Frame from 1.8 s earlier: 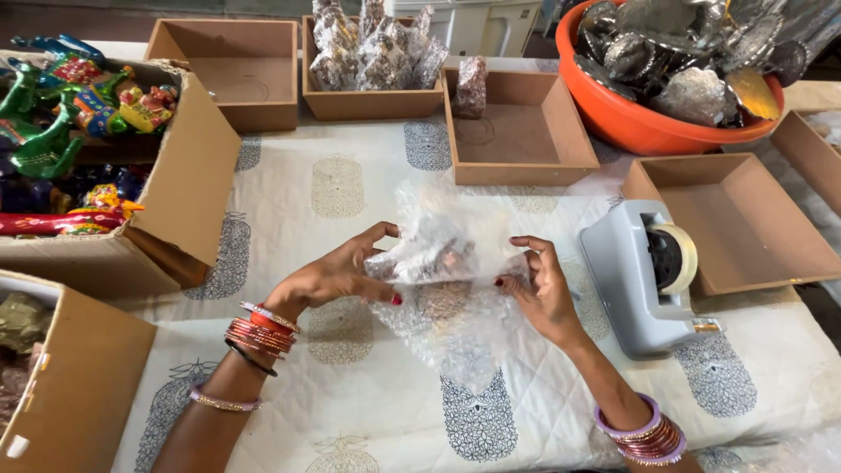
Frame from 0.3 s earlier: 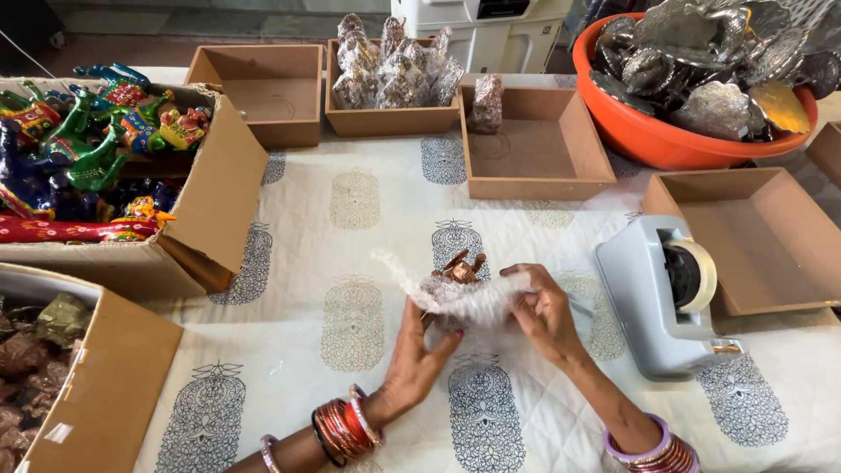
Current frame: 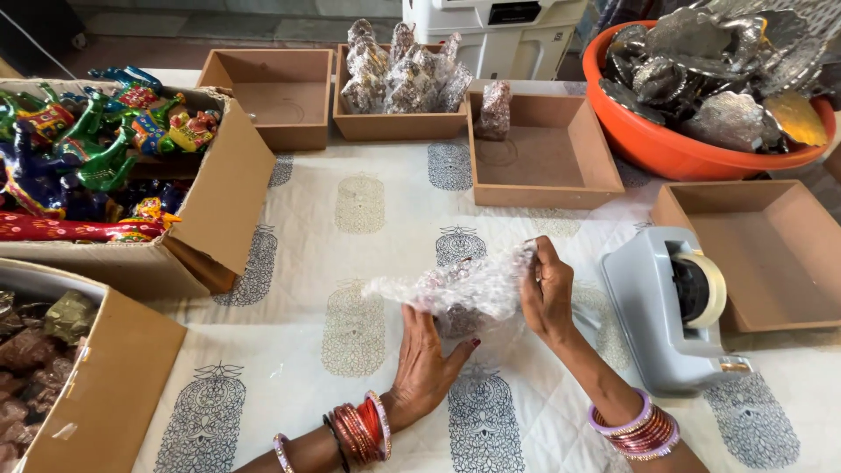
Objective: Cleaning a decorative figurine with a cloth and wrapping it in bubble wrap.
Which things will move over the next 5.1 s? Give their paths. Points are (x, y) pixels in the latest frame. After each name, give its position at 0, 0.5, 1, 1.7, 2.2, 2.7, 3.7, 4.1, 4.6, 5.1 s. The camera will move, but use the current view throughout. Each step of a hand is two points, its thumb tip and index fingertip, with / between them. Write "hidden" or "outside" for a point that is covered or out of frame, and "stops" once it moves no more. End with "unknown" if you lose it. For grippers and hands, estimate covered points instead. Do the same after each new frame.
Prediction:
copper figurine: (460, 305) (462, 295) (466, 292) (468, 285) (477, 283) (468, 281) (492, 277) (505, 277) (451, 317) (452, 323)
bubble wrap sheet: (463, 286) (462, 269) (466, 290) (470, 286) (477, 288) (468, 283) (473, 256) (488, 275) (461, 302) (453, 302)
left hand: (475, 344)/(432, 296) (475, 345)/(430, 283) (461, 307)/(438, 272) (473, 307)/(442, 264) (482, 307)/(479, 244) (465, 349)/(489, 274) (457, 252)/(494, 257) (468, 266)/(511, 290) (440, 333)/(418, 316) (422, 343)/(419, 346)
right hand: (522, 254)/(523, 265) (507, 238)/(502, 227) (476, 245)/(478, 241) (473, 252)/(475, 245) (489, 258)/(480, 245) (492, 248)/(490, 237) (530, 313)/(494, 263) (531, 298)/(519, 262) (471, 327)/(477, 281) (483, 329)/(502, 260)

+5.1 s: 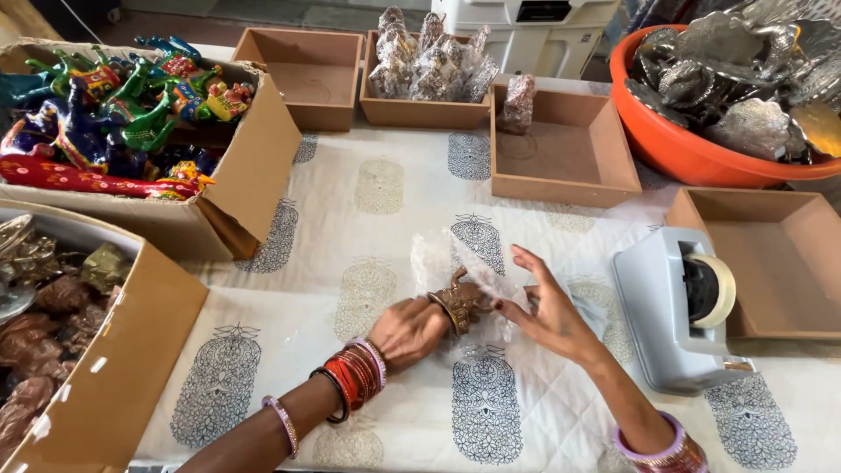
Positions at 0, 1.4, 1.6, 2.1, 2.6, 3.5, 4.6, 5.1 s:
copper figurine: (463, 305) (492, 291) (489, 283) (495, 284) (489, 296) (501, 287) (500, 277) (497, 280)
bubble wrap sheet: (467, 282) (483, 265) (483, 260) (494, 268) (473, 275) (495, 266) (499, 267) (498, 275)
left hand: (432, 322)/(429, 325) (485, 312)/(495, 295) (500, 307)/(495, 304) (490, 302)/(484, 286) (460, 286)/(431, 230) (511, 296)/(501, 289) (497, 335)/(516, 310) (493, 330)/(512, 308)
right hand: (495, 309)/(516, 246) (537, 287)/(529, 271) (529, 292)/(518, 280) (514, 312)/(506, 301) (508, 326)/(499, 315) (515, 326)/(510, 316) (517, 236)/(470, 212) (522, 265)/(507, 251)

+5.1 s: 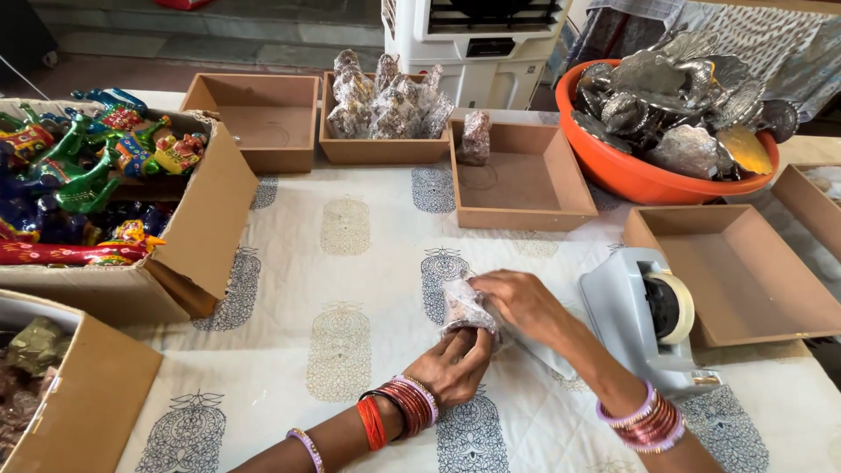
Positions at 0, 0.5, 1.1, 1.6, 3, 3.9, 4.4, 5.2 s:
copper figurine: (468, 313) (468, 315) (467, 311) (469, 313) (462, 330) (456, 318) (447, 314) (445, 313)
bubble wrap sheet: (468, 307) (468, 310) (467, 306) (469, 308) (462, 330) (460, 322) (447, 314) (448, 316)
left hand: (467, 364)/(484, 339) (466, 367)/(482, 340) (471, 366)/(482, 343) (470, 378)/(485, 358) (476, 355)/(460, 302) (460, 338)/(449, 301) (458, 338)/(442, 305) (465, 334)/(437, 306)
right hand: (491, 296)/(475, 283) (486, 296)/(467, 285) (490, 304)/(477, 294) (492, 353)/(476, 303) (516, 324)/(513, 296) (507, 323)/(500, 315) (476, 334)/(470, 322) (485, 322)/(486, 313)

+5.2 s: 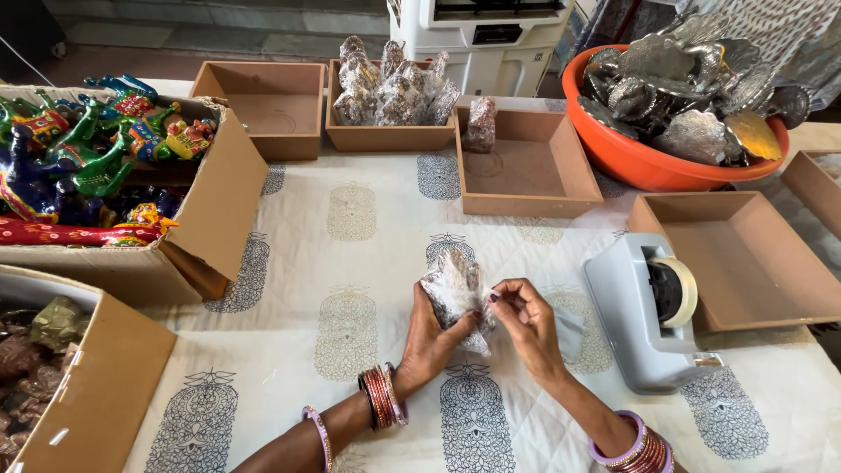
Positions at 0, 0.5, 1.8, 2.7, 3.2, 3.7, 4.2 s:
strip of clear tape: hidden hidden hidden hidden (696, 348) (722, 344) (717, 371)
right hand: (492, 303)/(494, 295) (475, 304)/(473, 296) (451, 354)/(474, 308) (776, 359)/(770, 333) (716, 363)/(695, 355) (750, 357)/(733, 340) (739, 390)/(718, 387)

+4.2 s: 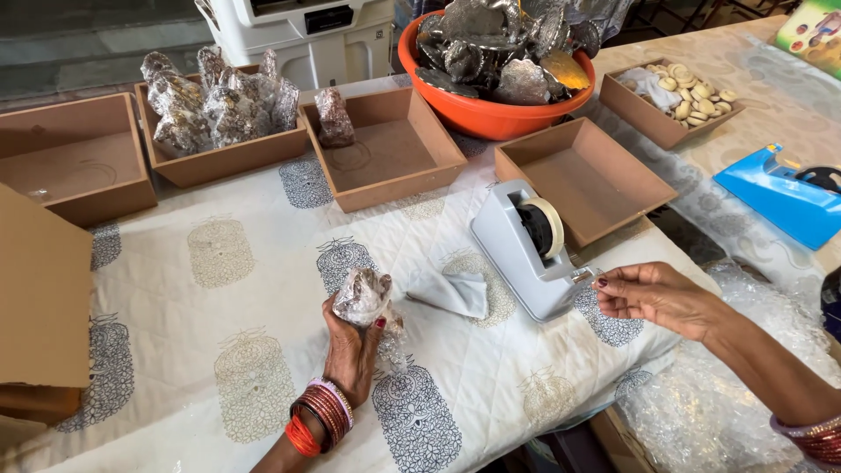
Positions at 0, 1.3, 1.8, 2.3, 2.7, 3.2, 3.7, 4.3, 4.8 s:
copper figurine: (363, 300) (355, 282) (356, 273) (362, 272) (365, 273) (367, 278) (336, 274) (328, 280) (326, 282)
bubble wrap sheet: (367, 304) (362, 290) (360, 282) (363, 281) (364, 280) (373, 286) (344, 282) (337, 285) (336, 287)
strip of clear tape: (591, 275) (424, 301) (367, 290) (358, 292) hidden hidden hidden hidden hidden
left hand: (376, 321)/(349, 290) (369, 298)/(350, 279) (368, 295)/(345, 278) (373, 297)/(366, 278) (375, 301)/(353, 271) (373, 305)/(350, 274) (344, 295)/(327, 270) (363, 307)/(317, 270) (360, 306)/(315, 273)
right hand: (609, 284)/(596, 288) (453, 314)/(448, 310) (383, 293)/(370, 293) (374, 299)/(361, 295) (373, 298)/(359, 268) (379, 297)/(393, 219) (383, 292)/(373, 259) (387, 316)/(376, 268) (378, 312)/(394, 282)

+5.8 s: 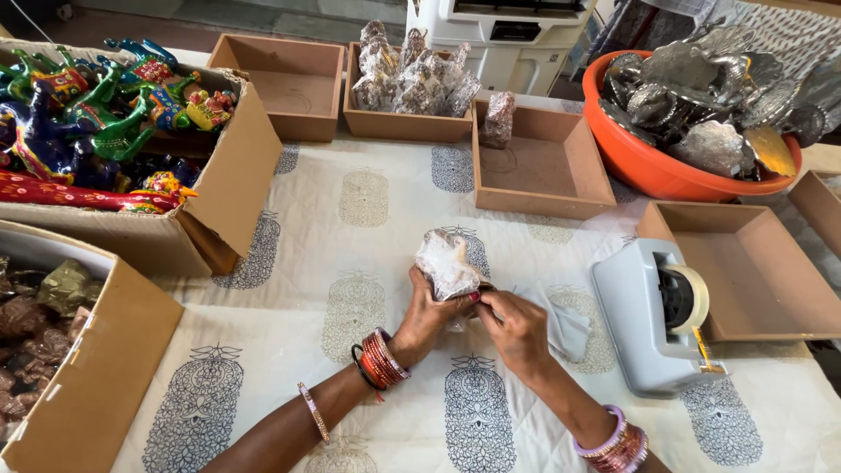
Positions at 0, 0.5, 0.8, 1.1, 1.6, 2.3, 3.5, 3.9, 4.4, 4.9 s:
copper figurine: (448, 267) (451, 260) (475, 266) (476, 270) (458, 272) (453, 269) (459, 255) (462, 253) (418, 290) (418, 307)
bubble wrap sheet: (449, 269) (451, 260) (475, 266) (476, 270) (458, 270) (453, 266) (459, 255) (462, 253) (418, 290) (418, 307)
left hand: (470, 294)/(440, 265) (468, 303)/(441, 252) (466, 311)/(433, 233) (473, 313)/(465, 267) (447, 300)/(433, 278) (444, 299)/(431, 274) (444, 297)/(433, 268) (431, 271)/(440, 255) (407, 259)/(434, 261) (414, 275)/(434, 283)
right hand: (480, 305)/(484, 293) (470, 285)/(455, 267) (493, 282)/(489, 254) (494, 284)/(492, 254) (465, 295)/(458, 269) (460, 298)/(454, 267) (467, 293)/(451, 289) (460, 296)/(447, 286) (473, 293)/(467, 261) (441, 334)/(432, 292)

